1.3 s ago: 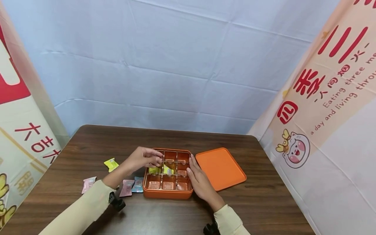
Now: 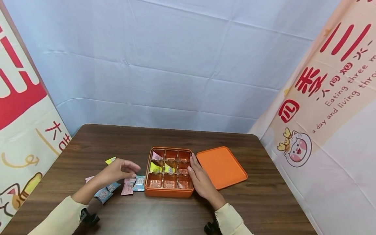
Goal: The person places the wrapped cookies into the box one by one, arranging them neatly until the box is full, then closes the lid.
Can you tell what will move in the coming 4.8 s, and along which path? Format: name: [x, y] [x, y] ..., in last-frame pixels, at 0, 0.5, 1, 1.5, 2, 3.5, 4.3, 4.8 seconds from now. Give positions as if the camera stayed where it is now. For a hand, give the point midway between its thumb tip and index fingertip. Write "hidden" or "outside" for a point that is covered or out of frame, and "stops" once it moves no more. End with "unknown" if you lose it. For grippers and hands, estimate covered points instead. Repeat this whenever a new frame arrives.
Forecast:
pink wrapped cookie: [128, 187] [128, 187] [128, 187] [128, 185] [127, 185] [131, 166] [141, 159] [148, 155]
left hand: [143, 172] [141, 181] [136, 183] [136, 183] [135, 182] [132, 162] [142, 156] [147, 152]

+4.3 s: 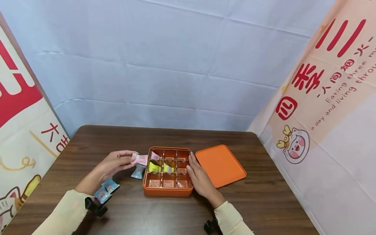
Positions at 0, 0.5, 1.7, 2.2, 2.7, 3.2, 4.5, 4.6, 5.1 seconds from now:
pink wrapped cookie: [140, 159] [147, 155] [160, 153] [164, 154] [167, 153] [168, 153] [167, 157] stops
left hand: [140, 156] [146, 152] [161, 149] [165, 149] [168, 148] [170, 148] [171, 150] [170, 149] [164, 147]

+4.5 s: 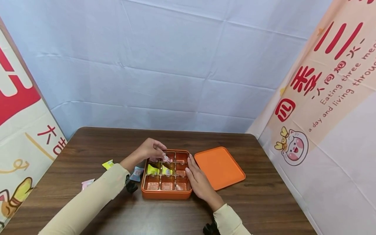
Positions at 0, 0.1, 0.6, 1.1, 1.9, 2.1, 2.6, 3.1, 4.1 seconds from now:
left hand: [170, 152] [169, 151] [164, 149] [154, 151] [146, 164] [146, 167] [146, 171] [145, 172] [141, 169]

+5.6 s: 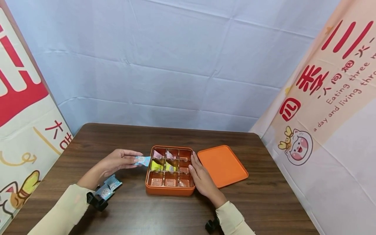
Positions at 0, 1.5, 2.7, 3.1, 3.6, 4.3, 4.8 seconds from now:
blue wrapped cookie: [143, 161] [151, 170] [155, 174] [155, 179] stops
left hand: [144, 157] [154, 167] [158, 171] [156, 169] [149, 168] [142, 172] [132, 175]

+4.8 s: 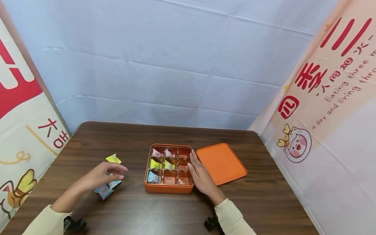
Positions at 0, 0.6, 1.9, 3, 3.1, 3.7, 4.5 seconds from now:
blue wrapped cookie: [114, 183] [114, 183] [115, 182] [119, 178] [121, 176] [127, 173] [138, 170]
left hand: [130, 174] [121, 181] [122, 181] [122, 174] [123, 173] [129, 170] [139, 168]

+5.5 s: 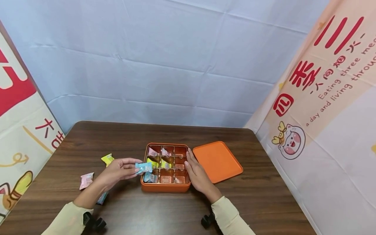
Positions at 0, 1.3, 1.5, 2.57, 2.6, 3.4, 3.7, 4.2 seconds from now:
blue wrapped cookie: [144, 168] [155, 170] [158, 171] [165, 174] [165, 174] [166, 178] stops
left hand: [145, 165] [158, 168] [160, 169] [168, 172] [168, 172] [156, 165] [142, 160] [130, 156]

